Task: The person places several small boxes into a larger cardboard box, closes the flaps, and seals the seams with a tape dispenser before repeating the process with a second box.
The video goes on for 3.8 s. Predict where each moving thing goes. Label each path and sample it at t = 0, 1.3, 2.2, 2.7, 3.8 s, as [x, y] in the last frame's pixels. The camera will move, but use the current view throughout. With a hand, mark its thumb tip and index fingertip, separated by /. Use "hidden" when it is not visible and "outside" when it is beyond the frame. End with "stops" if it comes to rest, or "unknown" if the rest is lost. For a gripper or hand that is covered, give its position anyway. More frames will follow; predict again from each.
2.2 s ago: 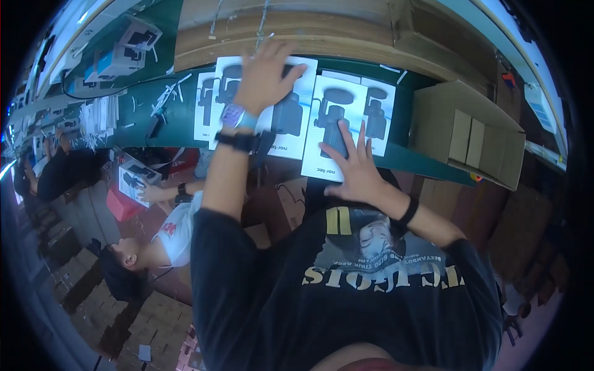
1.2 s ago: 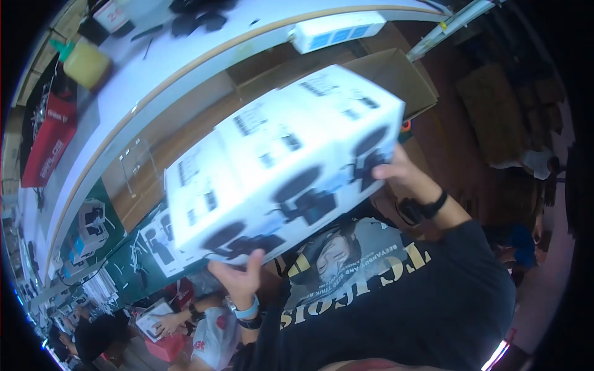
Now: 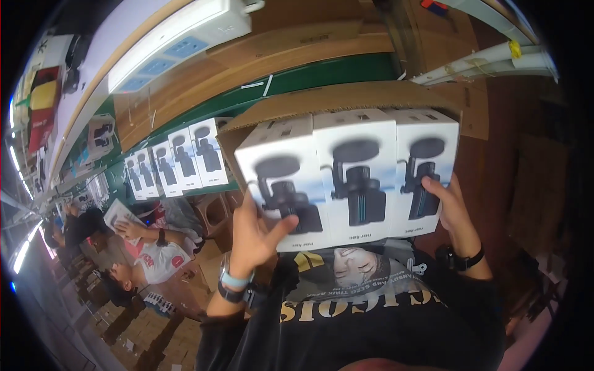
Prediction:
bunch of three white microphone boxes: [353, 179] [293, 120] [252, 131] [236, 132] [265, 128]
brown cardboard carton: [339, 104] [323, 109] [315, 121] [308, 120] [310, 122]
left hand: [295, 223]/[276, 194] [255, 157]/[250, 151] [265, 161]/[259, 149] [260, 164]/[255, 154] [255, 166]/[250, 151]
right hand: [424, 179]/[420, 163] [305, 100]/[318, 77] [270, 117]/[289, 85] [268, 123]/[272, 89] [302, 119]/[335, 85]

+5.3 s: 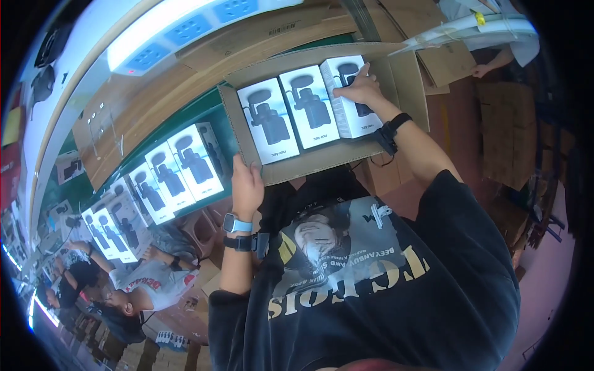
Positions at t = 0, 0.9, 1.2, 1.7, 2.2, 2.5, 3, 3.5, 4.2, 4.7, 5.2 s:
single white microphone box: [121, 228] [120, 226] [121, 213] [265, 128] [375, 89] [378, 84] [394, 86] [394, 86] hidden hidden hidden
brown cardboard carton: [322, 111] [331, 100] [331, 99] [367, 93] [349, 99] [349, 105] [347, 94] [337, 106] [328, 115] [333, 116] [308, 123]
orange and blue tape dispenser: hidden hidden hidden hidden [415, 106] [415, 106] [415, 106] [415, 106] [415, 106] [415, 106] [399, 103]
left hand: [254, 164]/[246, 151] [125, 214]/[108, 226] [134, 212]/[106, 210] [250, 139]/[239, 106] [386, 84]/[351, 58] [396, 88]/[365, 63] [273, 100]/[250, 98] [243, 153]/[237, 164] [312, 188]/[306, 159] [288, 139]/[264, 121] [232, 123]/[223, 136]
right hand: [334, 99]/[367, 67] [386, 102]/[389, 84] [390, 123]/[395, 117] [412, 119]/[416, 106] [407, 147]/[408, 140] [427, 139]/[426, 127] [409, 105]/[410, 94] [424, 98]/[426, 96] [380, 134]/[385, 123] [373, 115]/[381, 98] [402, 105]/[405, 99]

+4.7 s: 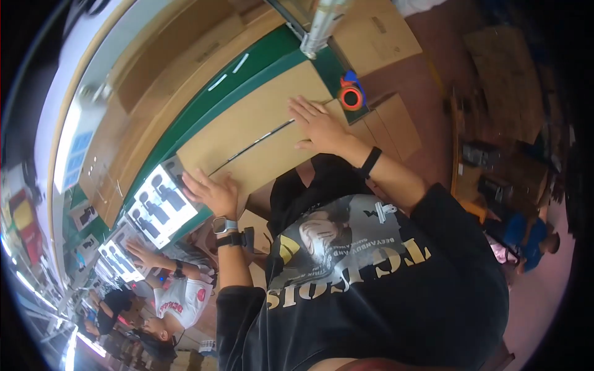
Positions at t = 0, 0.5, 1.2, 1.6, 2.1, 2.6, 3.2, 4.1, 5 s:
brown cardboard carton: [260, 139] [260, 141] [298, 134] [305, 140] [308, 130] [305, 135] [305, 135] [316, 137] [316, 132]
orange and blue tape dispenser: [351, 94] [347, 93] [287, 77] [292, 86] [313, 152] [304, 159] [272, 164] [276, 175] [397, 107]
left hand: [225, 172]/[197, 167] [186, 168]/[187, 176] [229, 156]/[231, 164] [242, 168]/[242, 171] [241, 167]/[236, 167] [284, 154]/[296, 159] [238, 166]/[244, 166] [270, 184]/[245, 161] [374, 133]/[369, 116]
right hand: [291, 129]/[297, 108] [352, 93]/[357, 85] [291, 74]/[287, 70] [290, 74]/[289, 72] [322, 152]/[315, 134] [318, 152]/[309, 136] [293, 160]/[281, 142] [297, 169]/[273, 161] [379, 120]/[374, 115]

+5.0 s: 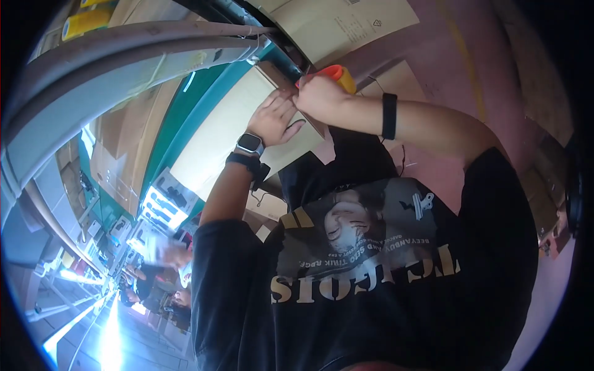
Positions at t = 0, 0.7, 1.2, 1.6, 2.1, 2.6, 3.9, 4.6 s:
brown cardboard carton: [243, 134] [241, 138] [246, 146] [245, 144] [243, 139] [245, 149] [281, 168] [277, 166]
orange and blue tape dispenser: [329, 81] [279, 53] [292, 70] [324, 109] [333, 149] [386, 168] [329, 95] [337, 108]
left hand: [303, 121]/[296, 101] [323, 142]/[316, 122] [320, 156]/[327, 139] [319, 147]/[315, 127] [328, 135]/[325, 118] [285, 79]/[267, 63] [300, 146]/[263, 130] [290, 140]/[254, 124]
right hand: [311, 101]/[306, 96] [275, 42]/[273, 38] [270, 67]/[270, 55] [317, 108]/[322, 85] [342, 159]/[344, 147] [386, 163]/[385, 150] [330, 96]/[319, 65] [339, 110]/[323, 89]

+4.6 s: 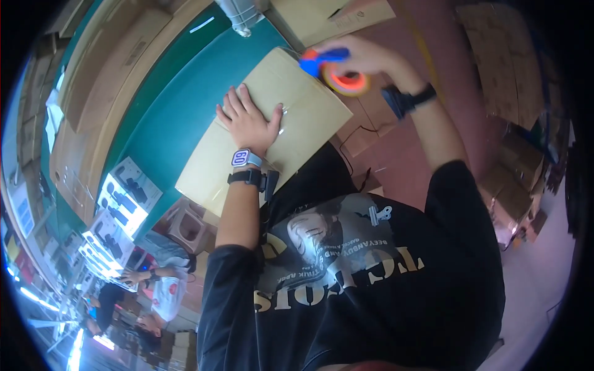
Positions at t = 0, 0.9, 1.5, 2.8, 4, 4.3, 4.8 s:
brown cardboard carton: [263, 137] [254, 125] [264, 123] [159, 81] [123, 74] stops
orange and blue tape dispenser: [334, 70] [369, 97] [383, 110] [195, 1] [204, 126] [201, 148] [292, 122]
left hand: [281, 106]/[242, 85] [338, 126]/[343, 116] [291, 63]/[287, 46] [114, 113]/[100, 120] [218, 232]/[220, 231] [201, 229]/[201, 227] [241, 222]/[243, 220]
right hand: [337, 71]/[321, 53] [360, 162]/[361, 155] [386, 108]/[379, 104] [175, 3]/outside [203, 129]/[209, 122] [199, 151]/[201, 142] [294, 125]/[301, 124]

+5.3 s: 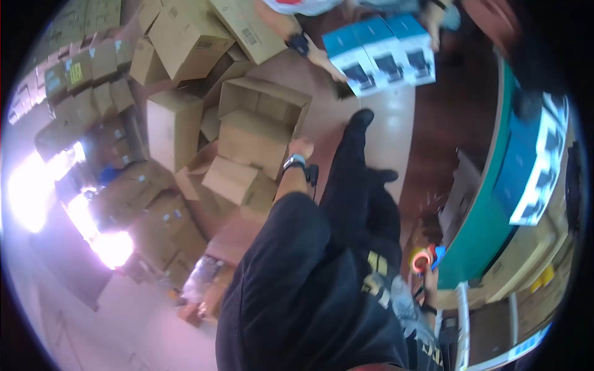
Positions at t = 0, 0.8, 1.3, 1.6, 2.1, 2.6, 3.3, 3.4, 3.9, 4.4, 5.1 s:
orange and blue tape dispenser: [426, 260] [429, 239] [432, 288] [433, 300] [426, 264] hidden hidden hidden hidden hidden hidden
brown cardboard carton: [260, 125] [308, 139] [428, 270] [466, 271] [472, 261] stops
bunch of three white microphone boxes: [534, 176] [534, 176] [534, 176] [534, 176] [534, 176] [536, 150] [538, 157] [536, 160] [536, 164] hidden [476, 318]
left hand: [310, 143]/[309, 141] [288, 161]/[289, 160] [400, 326]/[413, 323] [414, 330]/[426, 330] [499, 246]/[507, 242] [523, 123]/[525, 105] [528, 116]/[525, 83] [528, 124]/[526, 93] [535, 135]/[533, 108] unknown
right hand: [426, 263]/[427, 257] [430, 244]/[428, 240] [430, 289]/[433, 281] [431, 301]/[436, 293] [426, 260]/[426, 257] [460, 310]/[461, 309] [510, 189]/[500, 194] [510, 183]/[500, 191] [521, 183]/[508, 193] [523, 283]/[522, 286] [440, 312]/[443, 316]

